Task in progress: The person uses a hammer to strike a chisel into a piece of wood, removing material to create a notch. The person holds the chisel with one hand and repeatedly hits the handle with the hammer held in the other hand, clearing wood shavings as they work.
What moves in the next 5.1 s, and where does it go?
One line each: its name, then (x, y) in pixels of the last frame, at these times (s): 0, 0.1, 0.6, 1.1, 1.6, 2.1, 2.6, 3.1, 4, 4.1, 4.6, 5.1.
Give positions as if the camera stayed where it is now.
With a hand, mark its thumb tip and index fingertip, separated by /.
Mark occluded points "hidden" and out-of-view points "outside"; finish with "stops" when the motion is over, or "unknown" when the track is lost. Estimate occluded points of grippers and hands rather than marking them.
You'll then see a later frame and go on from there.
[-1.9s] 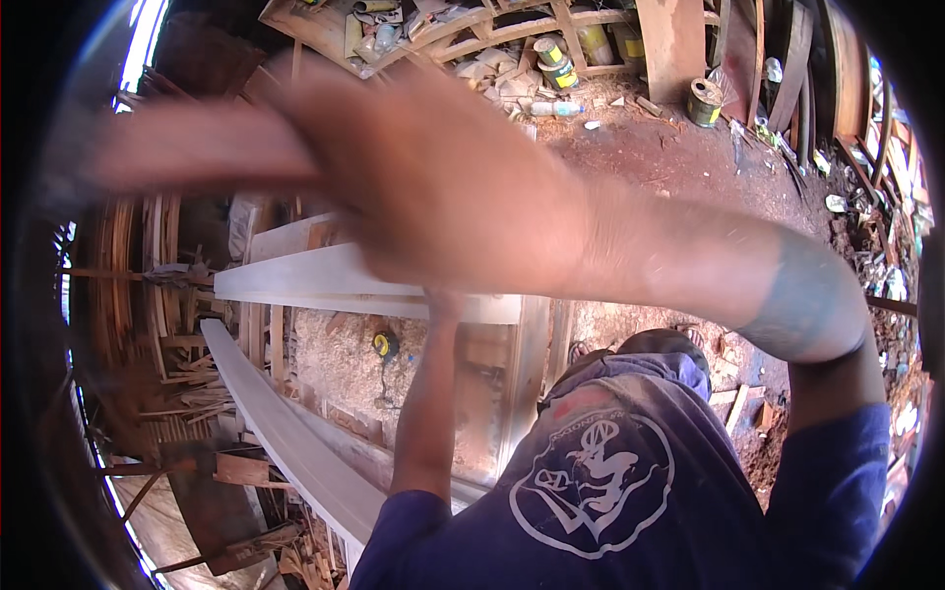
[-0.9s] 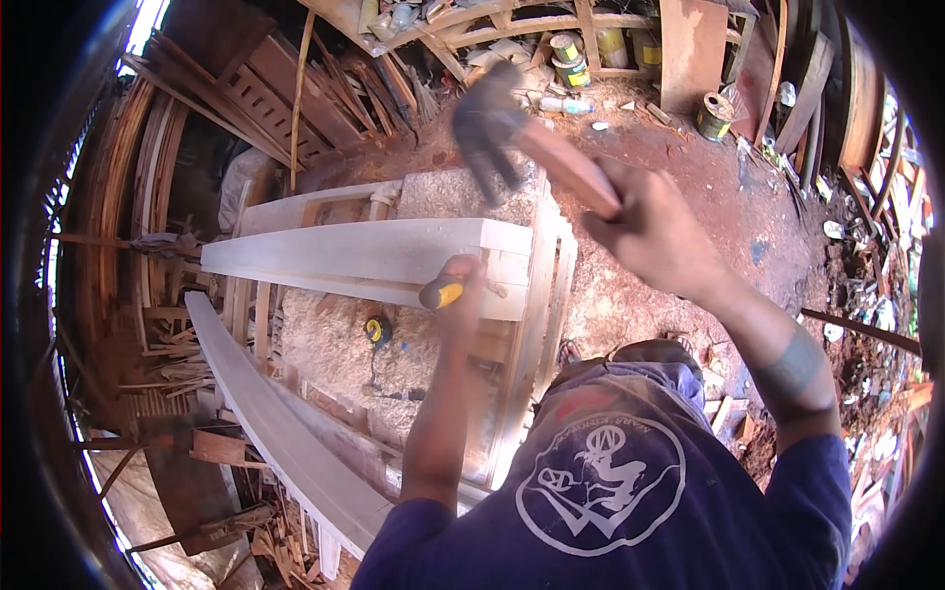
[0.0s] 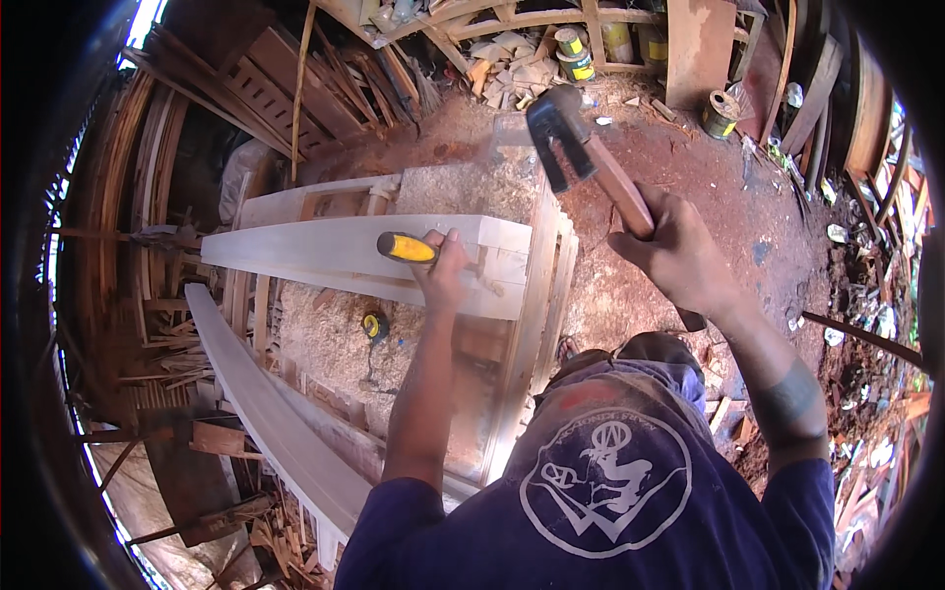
claw hammer with wooden handle: (620, 189) (590, 200) (482, 231) (489, 209) (644, 169) (624, 185) (485, 220) (505, 205) (631, 196) (596, 188) (471, 148) (534, 189)
chisel with yellow and black handle: (424, 252) (429, 251) (433, 250) (436, 249) (430, 268) (435, 245) (443, 236) (436, 240) (440, 234) (440, 230) (440, 229) (429, 223)
left hand: (454, 233)/(446, 257) (454, 233)/(447, 255) (458, 234)/(455, 250) (459, 233)/(456, 249) (449, 244)/(454, 268) (464, 225)/(462, 250) (467, 217)/(461, 243) (463, 224)/(460, 237) (462, 212)/(457, 235) (464, 213)/(459, 234) (467, 212)/(456, 236) (464, 211)/(460, 223)
right hand: (620, 238)/(633, 225) (611, 242)/(622, 227) (531, 229)/(519, 204) (560, 221)/(535, 187) (645, 207)/(649, 190) (629, 222)/(632, 203) (538, 219)/(521, 193) (564, 219)/(551, 198) (645, 229)/(649, 214) (622, 214)/(624, 198) (532, 168)/(499, 123) (586, 217)/(572, 190)

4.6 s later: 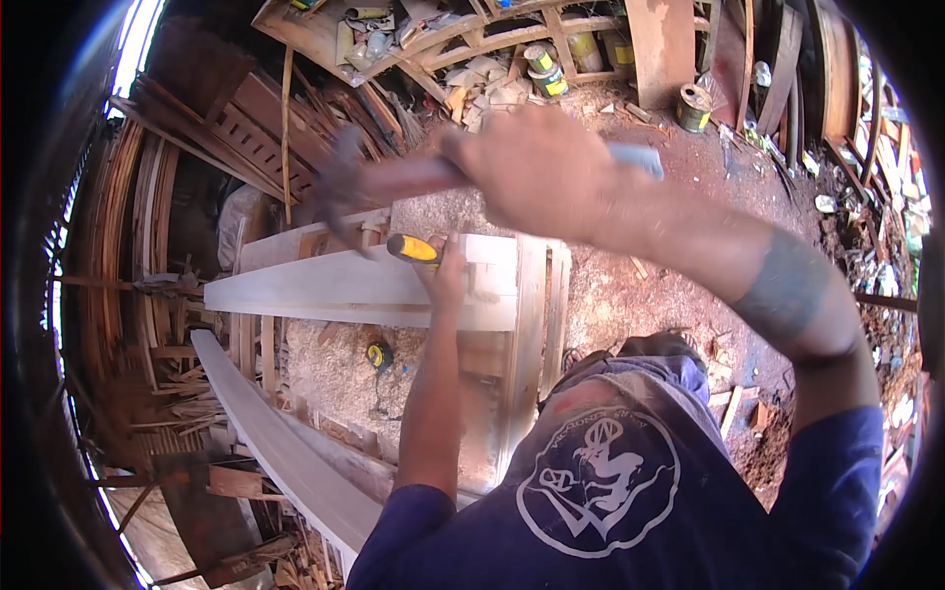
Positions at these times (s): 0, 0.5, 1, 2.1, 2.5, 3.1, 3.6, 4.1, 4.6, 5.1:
claw hammer with wooden handle: (440, 174) (507, 204) (678, 254) (754, 324) (750, 327) (634, 317) (701, 319) (712, 326) (771, 345) (635, 323)
chisel with yellow and black handle: (430, 254) (419, 250) (415, 283) (567, 263) (569, 267) (563, 257) (564, 281) (565, 282) (560, 277) (559, 272)
left hand: (453, 234)/(445, 259) (451, 234)/(449, 246) (443, 254)/(451, 272) (556, 267)/(554, 251) (557, 265)/(552, 257) (551, 258)/(546, 253) (559, 272)/(555, 266) (557, 281)/(553, 273) (554, 274)/(550, 268) (554, 270)/(548, 265)
right hand: (497, 184)/(462, 148) (558, 224)/(542, 200) (663, 278)/(675, 277) (734, 310)/(737, 316) (735, 312)/(731, 321) (623, 339)/(626, 334) (679, 328)/(684, 331) (688, 337)/(694, 342) (748, 329)/(753, 333) (632, 345)/(634, 344)

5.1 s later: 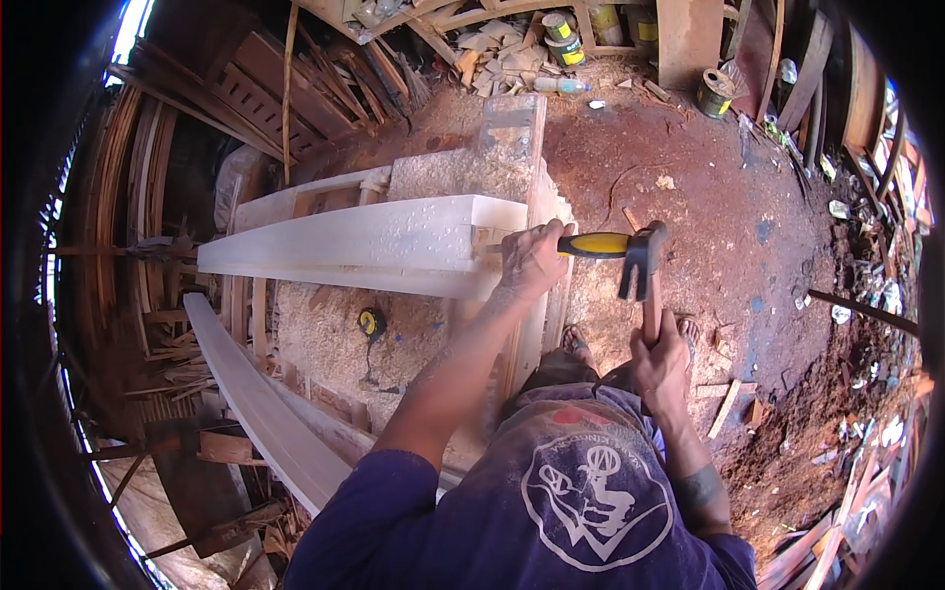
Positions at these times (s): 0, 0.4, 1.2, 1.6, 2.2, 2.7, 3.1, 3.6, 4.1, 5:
claw hammer with wooden handle: (651, 307) (641, 305) (724, 308) (729, 322) (745, 337) (696, 328) (669, 304) (647, 296) (740, 313) (748, 284)
chisel with yellow and black handle: (571, 245) (567, 245) (568, 260) (572, 266) (573, 261) (581, 259) (581, 255) (568, 255) (400, 222) (418, 229)
left hand: (566, 242)/(560, 236) (566, 243)/(558, 237) (570, 249)/(562, 251) (563, 270)/(561, 252) (574, 246)/(562, 253) (565, 263)/(565, 247) (564, 259)/(563, 245) (549, 261)/(549, 248) (426, 196)/(422, 224) (449, 211)/(439, 238)
right hand: (646, 330)/(649, 330) (635, 332)/(644, 330) (702, 319)/(706, 320) (705, 329)/(710, 333) (712, 337)/(720, 331) (655, 335)/(659, 337) (646, 334)/(647, 331) (639, 320)/(647, 318) (718, 322)/(726, 326) (726, 298)/(734, 304)

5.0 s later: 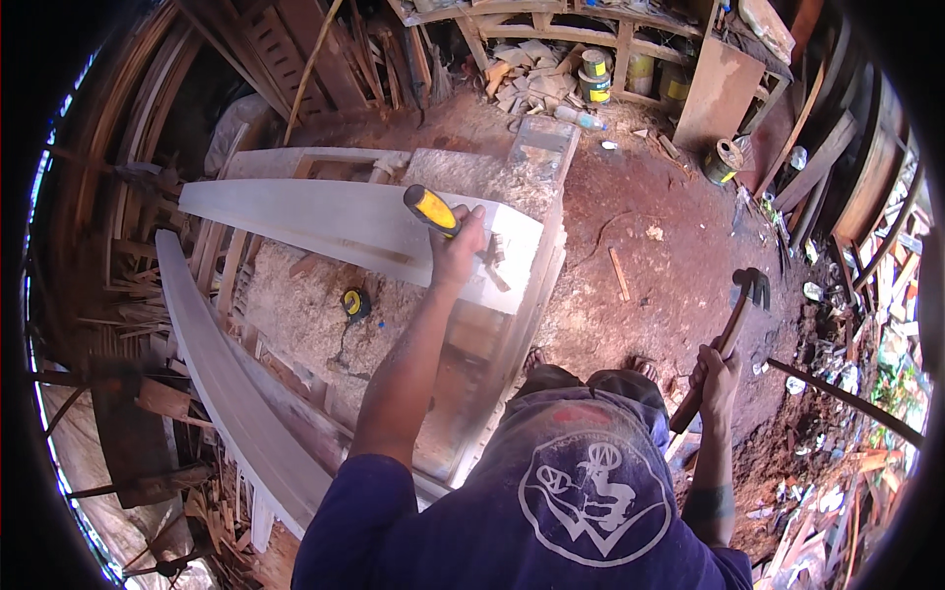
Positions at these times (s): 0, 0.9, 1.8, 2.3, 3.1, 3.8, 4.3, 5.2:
claw hammer with wooden handle: (728, 338) (506, 63) (706, 258) (702, 249) (523, 178) (684, 193) (643, 212) (536, 196)
chisel with yellow and black handle: (444, 220) (452, 222) (485, 183) (446, 216) (451, 224) (454, 320) (453, 216) (464, 212)
left hand: (479, 210)/(462, 234) (483, 216)/(472, 242) (509, 188)/(496, 203) (477, 202)/(462, 226) (480, 213)/(469, 236) (480, 263)/(481, 280) (485, 206)/(472, 230) (486, 203)/(477, 226)
right hand: (706, 346)/(712, 353) (568, 91)/(552, 38) (694, 295)/(702, 293) (687, 275)/(696, 279) (582, 191)/(574, 161) (685, 230)/(688, 213) (657, 252)/(662, 239) (591, 215)/(577, 192)

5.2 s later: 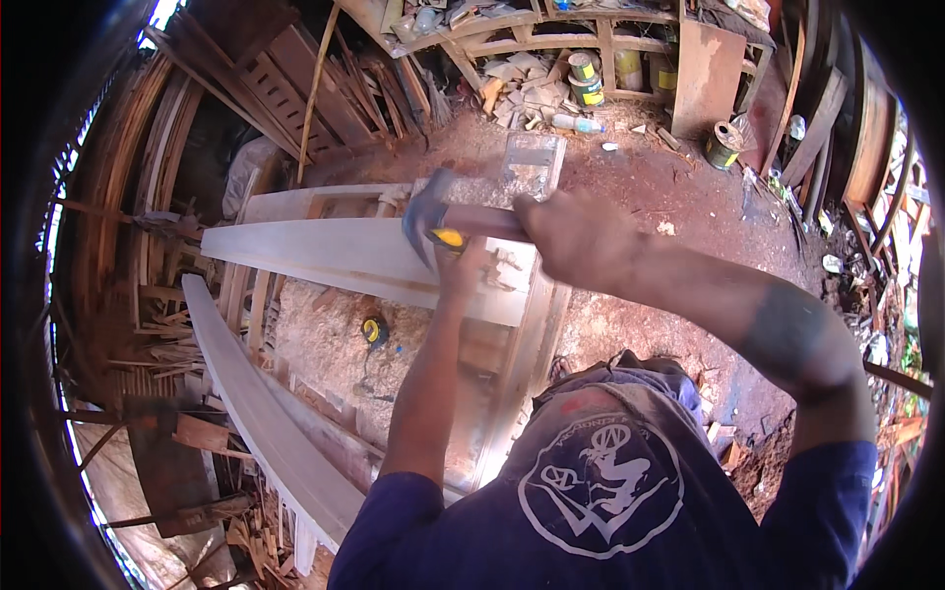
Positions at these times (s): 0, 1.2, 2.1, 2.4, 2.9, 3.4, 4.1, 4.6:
claw hammer with wooden handle: (499, 223) (645, 35) (579, 152) (678, 233) (667, 241) (644, 228) (539, 212) (372, 144)
chisel with yellow and black handle: (455, 240) (444, 235) (454, 247) (443, 301) (442, 372) (431, 250) (445, 277) (443, 269)
left hand: (474, 229)/(469, 252) (473, 225)/(467, 247) (483, 234)/(474, 257) (462, 277)/(462, 298) (465, 345)/(461, 342) (451, 232)/(457, 256) (468, 256)/(463, 279) (467, 253)/(464, 276)
right hand: (553, 232)/(538, 212) (585, 84)/(594, 46) (607, 198)/(606, 183) (671, 265)/(682, 260) (652, 273)/(664, 275) (629, 263)/(640, 262) (583, 223)/(577, 215) (461, 160)/(412, 106)

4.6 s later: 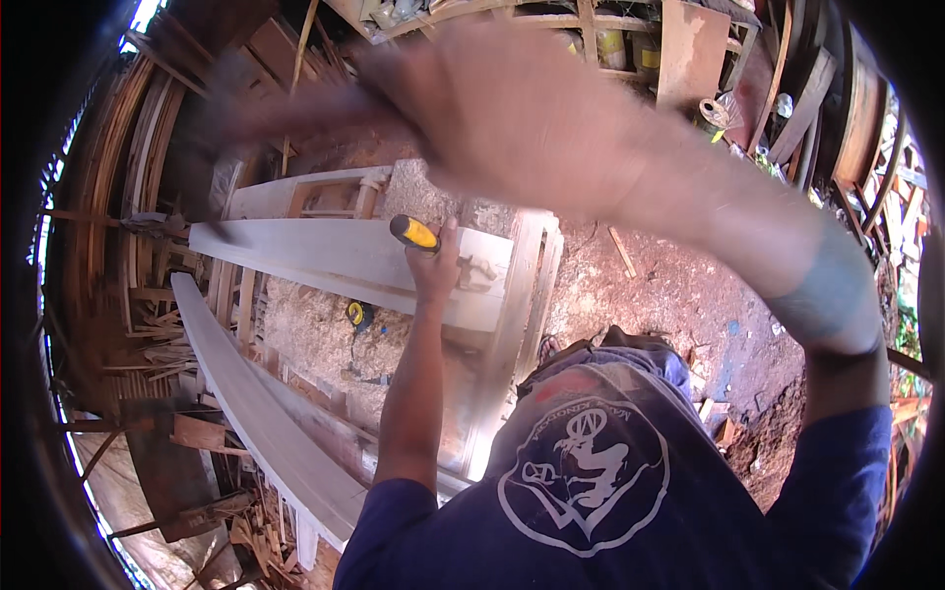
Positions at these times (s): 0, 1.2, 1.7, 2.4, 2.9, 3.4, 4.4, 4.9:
claw hammer with wooden handle: (347, 106) (659, 225) (692, 284) (688, 318) (750, 341) (682, 340) (700, 323) (691, 336)
chisel with yellow and black handle: (427, 240) (417, 306) (581, 295) (563, 288) (561, 278) (566, 273) (377, 246) (554, 298)
left hand: (451, 224)/(448, 248) (444, 269)/(453, 281) (609, 310)/(595, 315) (554, 285)/(556, 273) (555, 274)/(552, 265) (561, 264)/(553, 262) (401, 221)/(402, 248) (562, 285)/(547, 290)
right hand: (434, 119)/(386, 69) (654, 259)/(664, 249) (670, 309)/(682, 310) (668, 329)/(671, 335) (726, 331)/(729, 333) (650, 343)/(648, 348) (679, 332)/(682, 335) (665, 345)/(671, 352)

